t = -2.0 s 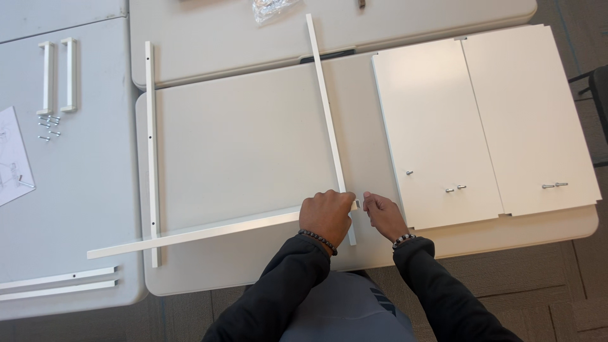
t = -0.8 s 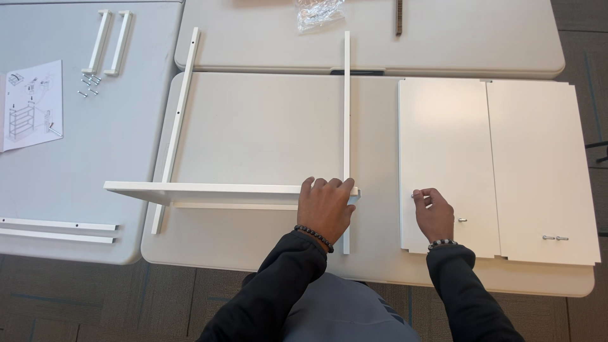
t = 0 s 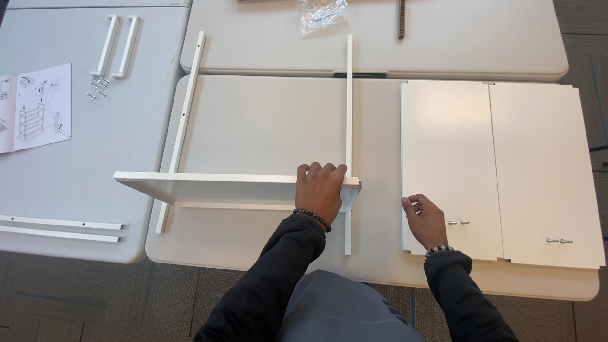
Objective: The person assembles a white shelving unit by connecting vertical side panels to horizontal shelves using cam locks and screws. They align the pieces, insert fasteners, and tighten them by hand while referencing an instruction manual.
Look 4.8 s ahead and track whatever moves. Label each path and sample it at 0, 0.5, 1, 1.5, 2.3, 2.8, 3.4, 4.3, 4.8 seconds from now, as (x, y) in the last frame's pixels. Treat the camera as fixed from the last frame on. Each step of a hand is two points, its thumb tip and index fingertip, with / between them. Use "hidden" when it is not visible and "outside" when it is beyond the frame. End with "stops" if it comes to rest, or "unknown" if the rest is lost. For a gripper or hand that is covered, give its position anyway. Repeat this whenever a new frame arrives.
white shelf panel: (239, 188) (251, 185) (296, 188) (296, 188) (296, 188) (296, 188) (296, 188) (296, 188) (320, 211)
small silver screw: hidden hidden hidden hidden (88, 91) (114, 92) (101, 143) hidden hidden
left hand: (333, 187)/(340, 174) (327, 199)/(323, 193) (163, 226)/(169, 227) (48, 195)/(57, 200) (96, 111)/(92, 99) (124, 102)/(131, 103) (111, 147)/(112, 146) (128, 203)/(138, 198) (163, 216)/(165, 202)
right hand: (406, 199)/(406, 203) (353, 189)/(355, 197) (185, 234)/(196, 240) (48, 202)/(59, 209) (138, 183)/(129, 154) (145, 184)/(141, 157) (133, 179)/(132, 152) (122, 222)/(134, 230) (172, 196)/(177, 181)

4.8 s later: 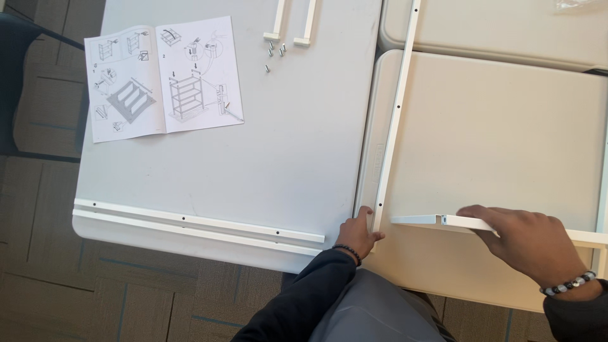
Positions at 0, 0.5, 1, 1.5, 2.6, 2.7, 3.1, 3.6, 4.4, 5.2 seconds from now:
white shelf panel: (527, 231) (529, 241) (532, 239) (529, 239) (541, 236) (541, 233) (534, 234) (540, 238) (533, 241) (541, 241)
white square post with holes: (395, 122) (396, 124) (398, 132) (403, 138) (411, 137) (409, 130) (404, 125) (411, 128) (411, 133) (413, 136)
left hand: (383, 233)/(371, 213) (387, 233)/(372, 234) (390, 246)/(374, 233) (401, 237)/(391, 214) (416, 242)/(394, 197) (407, 234)/(391, 195) (399, 223)/(388, 204) (402, 227)/(392, 206) (404, 233)/(390, 211) (389, 216)/(388, 212)
right hand: (470, 235)/(465, 211) (496, 255)/(467, 233) (498, 256)/(470, 232) (504, 256)/(473, 231) (510, 244)/(484, 219) (515, 243)/(487, 218) (510, 249)/(481, 222) (502, 249)/(472, 227) (503, 253)/(467, 230) (503, 253)/(467, 232)

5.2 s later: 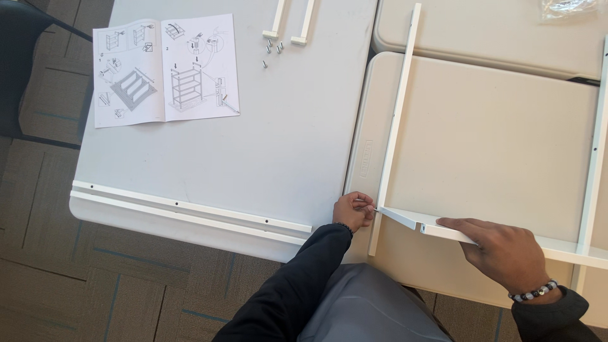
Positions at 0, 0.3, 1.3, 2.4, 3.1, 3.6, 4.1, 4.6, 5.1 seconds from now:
white shelf panel: (523, 242) (526, 244) (537, 246) (533, 245) (531, 243) stops

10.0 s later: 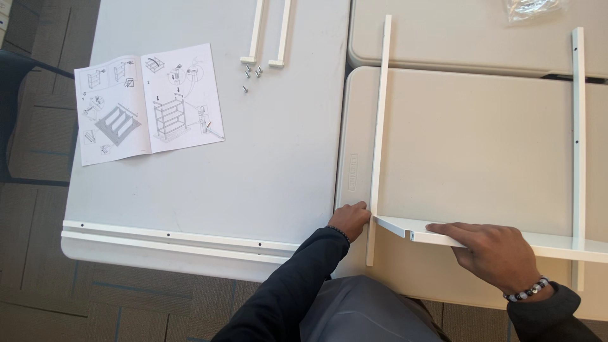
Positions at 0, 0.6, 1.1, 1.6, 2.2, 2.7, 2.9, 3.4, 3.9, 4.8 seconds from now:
right hand: (464, 243)/(432, 227) (461, 241)/(431, 224) (466, 241)/(434, 223) (483, 248)/(444, 227) (485, 250)/(443, 230) (484, 249)/(442, 228) stops

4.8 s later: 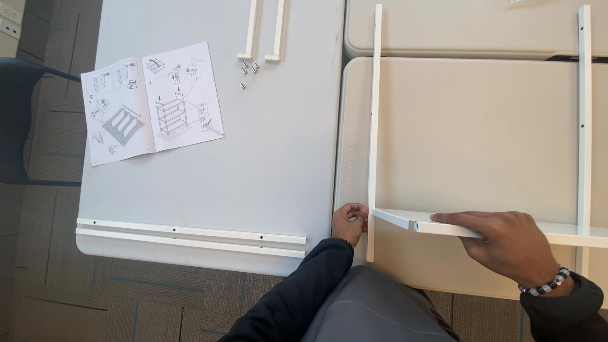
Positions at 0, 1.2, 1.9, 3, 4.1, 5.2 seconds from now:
right hand: (478, 234)/(437, 217) (474, 232)/(434, 216) (468, 227)/(430, 213) (474, 228)/(435, 212) (477, 230)/(435, 214) (465, 239)/(428, 220)

